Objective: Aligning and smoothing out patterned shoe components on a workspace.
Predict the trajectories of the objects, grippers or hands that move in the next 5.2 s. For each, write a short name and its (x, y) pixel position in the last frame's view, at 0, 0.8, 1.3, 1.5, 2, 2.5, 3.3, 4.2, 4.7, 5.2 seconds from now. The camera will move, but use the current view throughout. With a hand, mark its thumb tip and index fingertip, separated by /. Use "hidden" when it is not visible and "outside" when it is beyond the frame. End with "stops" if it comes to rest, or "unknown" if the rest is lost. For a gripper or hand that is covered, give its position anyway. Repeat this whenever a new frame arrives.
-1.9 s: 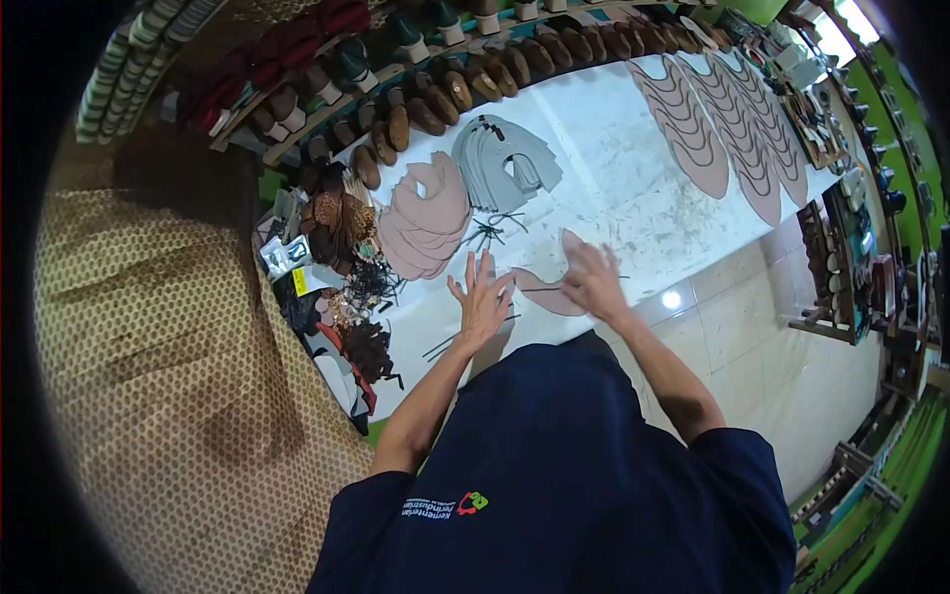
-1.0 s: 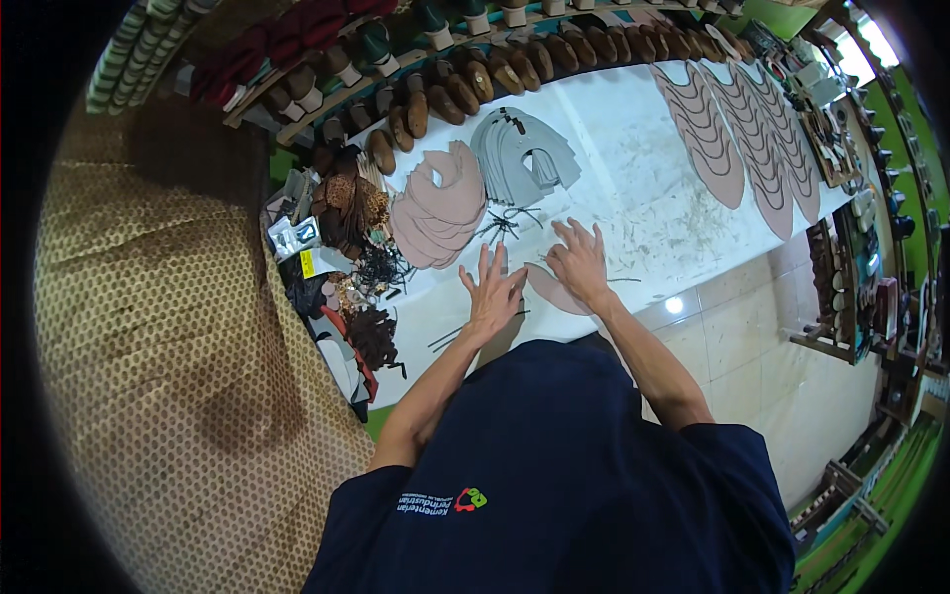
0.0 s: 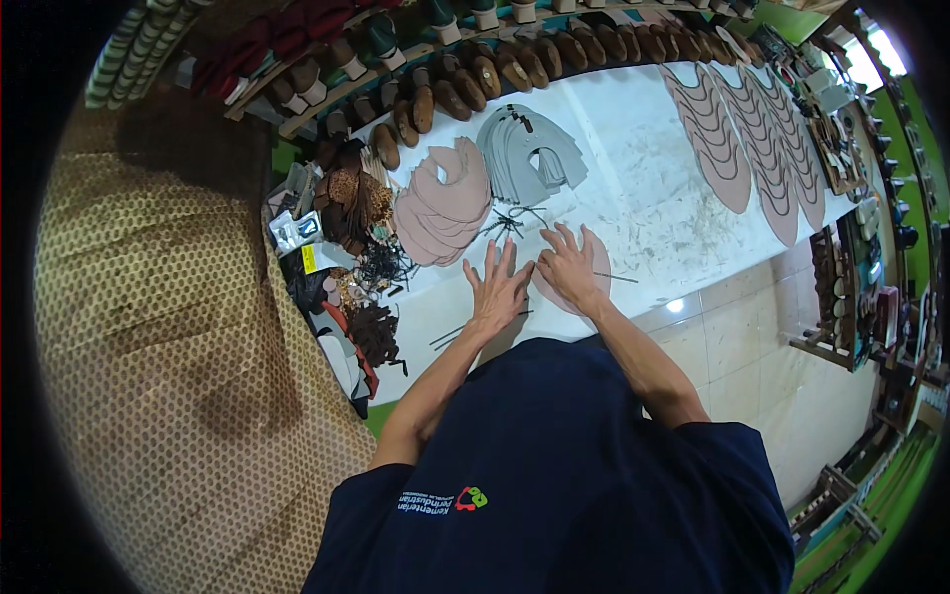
thin black trim strip: (588, 272) (583, 277) (583, 276) (582, 277) (579, 277) (579, 277) (577, 278) stops
right hand: (540, 265)/(545, 261) (564, 275)/(568, 276) (563, 275)/(567, 275) (561, 277)/(566, 278) (557, 280)/(564, 281) (557, 281)/(562, 280) (568, 283)/(572, 280) stops

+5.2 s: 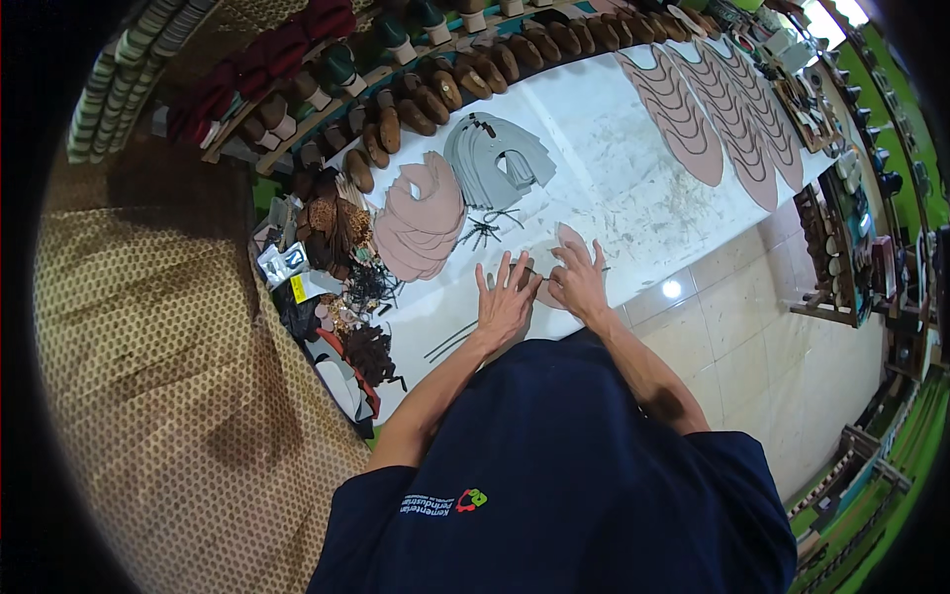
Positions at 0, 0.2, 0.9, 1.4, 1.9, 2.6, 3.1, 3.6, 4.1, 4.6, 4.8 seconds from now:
pink U-shaped shoe upper: (554, 297) (553, 296) (564, 294) (565, 291) (566, 290) (570, 291) (572, 289) stops
left hand: (527, 299)/(543, 275) (526, 300)/(541, 276) (536, 296)/(541, 274) (534, 298)/(539, 277) (532, 299)/(541, 276) (545, 297)/(547, 277) (552, 297)/(552, 274) (563, 294)/(557, 273) stops
right hand: (554, 280)/(557, 281) (553, 281)/(556, 282) (578, 291)/(579, 276) (582, 276)/(588, 273) (582, 276)/(586, 273) (576, 264)/(581, 261) (576, 261)/(579, 257) (573, 260)/(577, 254) (572, 257)/(575, 252) (582, 253)/(581, 239) (583, 259)/(583, 240)

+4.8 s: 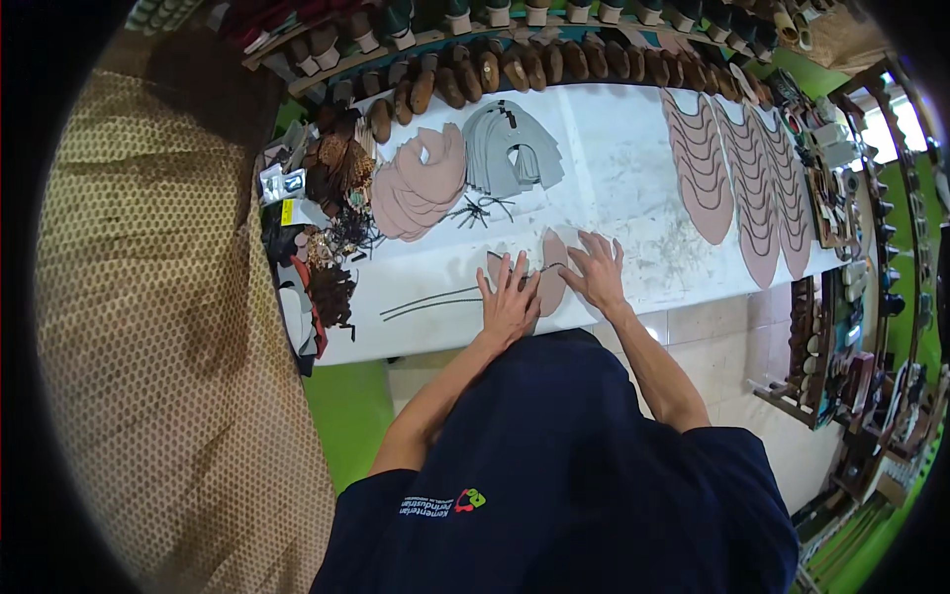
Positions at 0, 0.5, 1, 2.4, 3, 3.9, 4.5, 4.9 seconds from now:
right hand: (561, 271)/(567, 252) (577, 263)/(579, 261) (576, 260)/(571, 248) (553, 257)/(553, 251) (548, 253)/(546, 248) stops

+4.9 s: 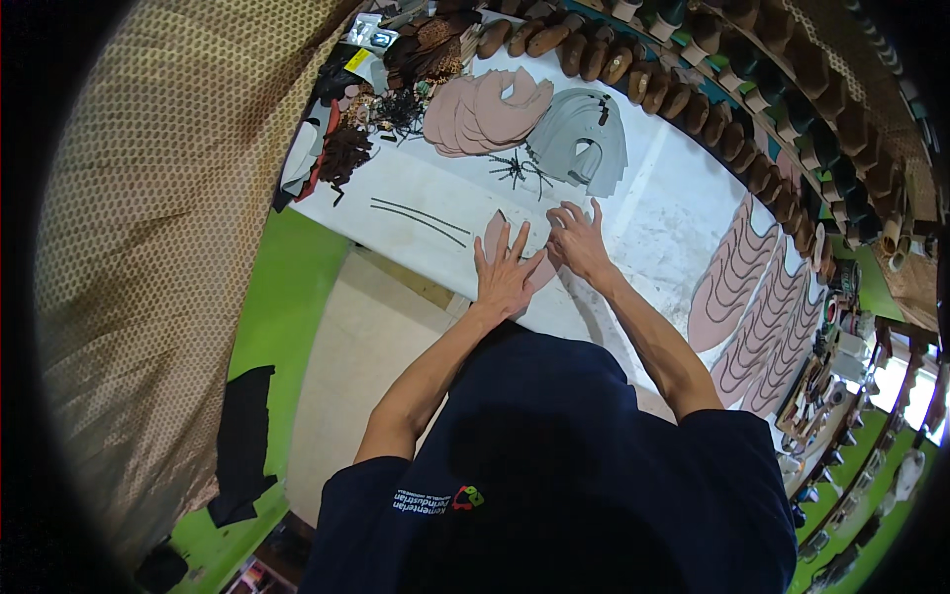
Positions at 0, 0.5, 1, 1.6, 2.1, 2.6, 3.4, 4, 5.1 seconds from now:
left hand: (524, 280)/(542, 250) (524, 282)/(544, 250) (525, 281)/(547, 246) (527, 282)/(547, 244) (540, 268)/(551, 240) (546, 263)/(550, 242) (544, 261)/(555, 239) (543, 263)/(553, 238) (516, 285)/(508, 254)
right hand: (551, 246)/(556, 241) (558, 248)/(562, 241) (557, 239)/(559, 236) (557, 236)/(565, 234) (555, 235)/(564, 233) (562, 233)/(569, 232) (562, 228)/(569, 228) (564, 223)/(576, 221) (558, 256)/(552, 237)

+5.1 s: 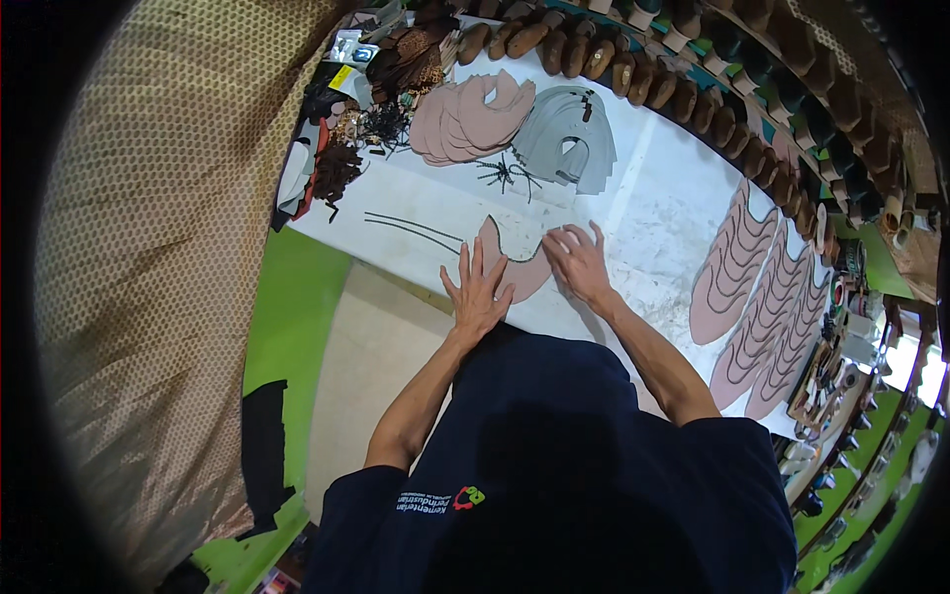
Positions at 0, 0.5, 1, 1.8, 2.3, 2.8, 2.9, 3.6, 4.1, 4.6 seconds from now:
pink U-shaped shoe upper: (520, 281) (516, 282) (508, 281) (501, 272) (495, 272) (506, 275) (506, 277) (585, 316) (679, 351) (693, 342)
thin black trim strip: (521, 261) (518, 261) (513, 259) (508, 252) (501, 255) (511, 258) (509, 260) (590, 299) (685, 336) (699, 328)
left hand: (513, 288)/(504, 257) (511, 288)/(505, 256) (491, 265)/(486, 228) (488, 254)/(498, 220) (488, 253)/(495, 214) (487, 252)/(484, 237) (489, 248)/(485, 240) (556, 269)/(550, 264) (658, 308)/(653, 302) (673, 291)/(667, 286)
right hand: (553, 257)/(546, 238) (539, 274)/(530, 257) (527, 277)/(520, 258) (500, 260)/(502, 240) (509, 258)/(517, 240) (552, 267)/(561, 266) (554, 267)/(559, 268) (627, 313)/(628, 313) (704, 347)/(706, 346) (712, 335)/(714, 335)

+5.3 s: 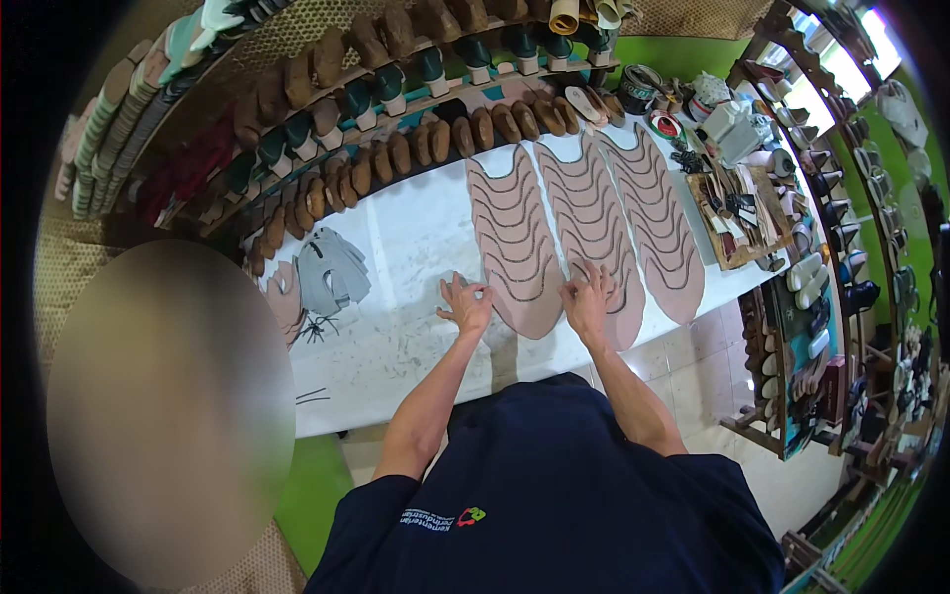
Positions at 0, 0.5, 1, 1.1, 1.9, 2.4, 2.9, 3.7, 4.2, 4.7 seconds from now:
left hand: (490, 291)/(488, 292) (491, 292)/(488, 293) (515, 320)/(502, 291) (517, 323)/(501, 294) (441, 357)/(406, 332) unknown
right hand: (561, 291)/(567, 289) (563, 292)/(568, 290) (541, 317)/(551, 288) (539, 320)/(551, 286) (458, 340)/(457, 326) (372, 382)/(374, 374) (330, 349)/(334, 343) (311, 310)/(311, 306) (310, 315)/(312, 312) (293, 297)/(299, 294)

